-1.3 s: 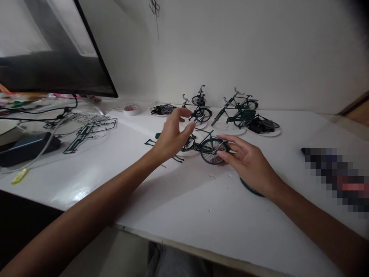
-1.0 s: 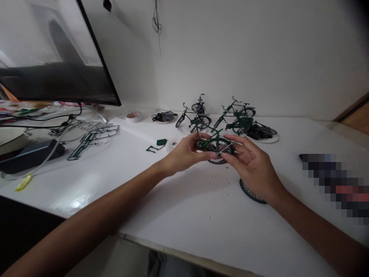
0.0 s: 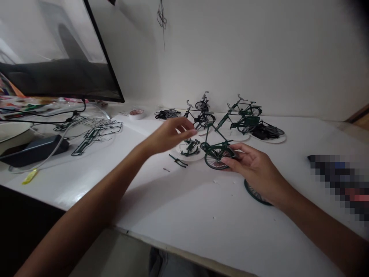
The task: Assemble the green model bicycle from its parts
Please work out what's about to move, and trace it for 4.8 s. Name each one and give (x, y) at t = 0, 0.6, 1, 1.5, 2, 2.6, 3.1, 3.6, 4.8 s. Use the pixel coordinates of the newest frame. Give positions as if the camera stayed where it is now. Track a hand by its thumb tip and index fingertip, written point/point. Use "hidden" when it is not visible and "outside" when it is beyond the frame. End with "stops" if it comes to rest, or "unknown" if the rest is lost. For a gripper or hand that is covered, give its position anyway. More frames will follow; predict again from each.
left hand: (197, 133)/(195, 134) (178, 139)/(180, 140) (180, 139)/(182, 141) (179, 139)/(183, 133) (212, 156)/(213, 145) (212, 159)/(215, 147) (213, 159)/(215, 149) (213, 159)/(217, 151) (211, 156)/(212, 155)

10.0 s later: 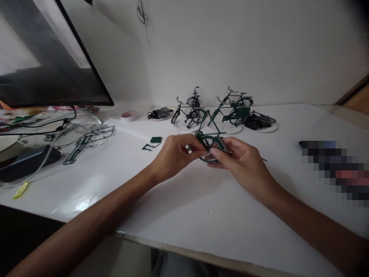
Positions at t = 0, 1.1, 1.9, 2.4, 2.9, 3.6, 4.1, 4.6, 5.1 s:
green model bicycle frame with rear wheel: (210, 142) (209, 143) (209, 143) (208, 147) (201, 152) (201, 150) (201, 150) (203, 152) (202, 167)
left hand: (205, 152)/(206, 153) (206, 153)/(209, 153) (208, 153)/(214, 149) (210, 158)/(216, 150) (208, 160)/(214, 149) (202, 158)/(208, 152) (204, 156)/(208, 152) (206, 155)/(207, 155) (205, 163)/(212, 163)
right hand: (212, 148)/(213, 149) (212, 148)/(211, 149) (213, 147)/(209, 146) (212, 146)/(206, 146) (207, 151)/(201, 151) (208, 152)/(199, 151) (208, 152)/(200, 150) (208, 152)/(202, 151) (208, 160)/(201, 160)

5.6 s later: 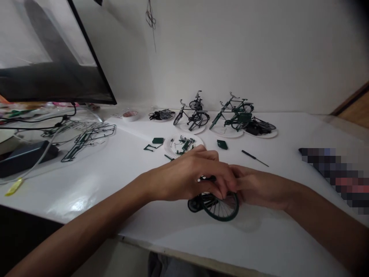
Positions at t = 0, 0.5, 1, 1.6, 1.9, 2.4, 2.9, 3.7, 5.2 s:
green model bicycle frame with rear wheel: (214, 200) (213, 148) (213, 156) (209, 150) (205, 156) (209, 159) (207, 164) (205, 161) (211, 165)
left hand: (222, 190)/(231, 192) (211, 154)/(212, 151) (216, 158)/(218, 163) (205, 147)/(205, 136) (198, 149)/(198, 151) (207, 161)/(209, 152) (205, 166)/(208, 164) (205, 164)/(207, 160) (199, 152)/(202, 148)
right hand: (219, 184)/(217, 188) (214, 150)/(211, 151) (217, 154)/(211, 155) (216, 157)/(216, 149) (214, 160)/(212, 152) (210, 164)/(211, 157) (208, 170)/(209, 162) (212, 166)/(209, 158) (217, 160)/(214, 157)

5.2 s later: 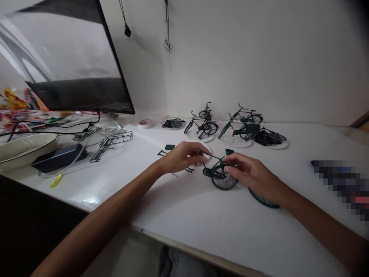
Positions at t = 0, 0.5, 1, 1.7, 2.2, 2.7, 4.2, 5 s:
green model bicycle frame with rear wheel: (220, 172) (220, 172) (219, 174) (221, 180) (229, 170) (228, 168) (231, 162) (239, 152)
left hand: (209, 159)/(212, 156) (216, 159)/(213, 155) (212, 164)/(216, 161) (219, 159)/(219, 167) (221, 167)/(219, 166) (220, 160)/(219, 164) (205, 153)/(205, 150) (180, 142)/(177, 143)
right hand: (225, 167)/(222, 165) (221, 164)/(223, 162) (218, 167)/(216, 161) (219, 171)/(212, 169) (225, 165)/(225, 160) (227, 164)/(227, 159) (231, 148)/(226, 152) (237, 143)/(237, 143)

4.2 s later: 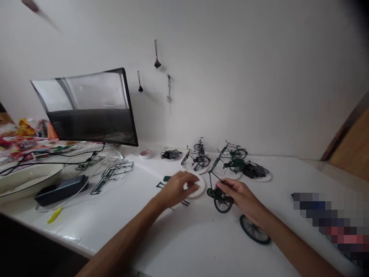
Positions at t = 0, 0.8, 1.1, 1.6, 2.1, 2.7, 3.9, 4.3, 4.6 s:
green model bicycle frame with rear wheel: (220, 195) (226, 185) (224, 192) (219, 204) (220, 206) (220, 208) (206, 193) stops
left hand: (199, 186)/(198, 183) (177, 173)/(175, 174) (175, 172)/(175, 174) (179, 175)/(180, 177) (187, 178)/(188, 180) (187, 178)/(188, 180) (196, 173)/(195, 174) (190, 178)/(190, 175) (194, 183)/(197, 182)
right hand: (218, 182)/(216, 185) (224, 177)/(225, 177) (221, 182)/(220, 182) (220, 190)/(214, 191) (221, 194)/(215, 195) (219, 196)/(213, 198) (206, 184)/(203, 188) stops

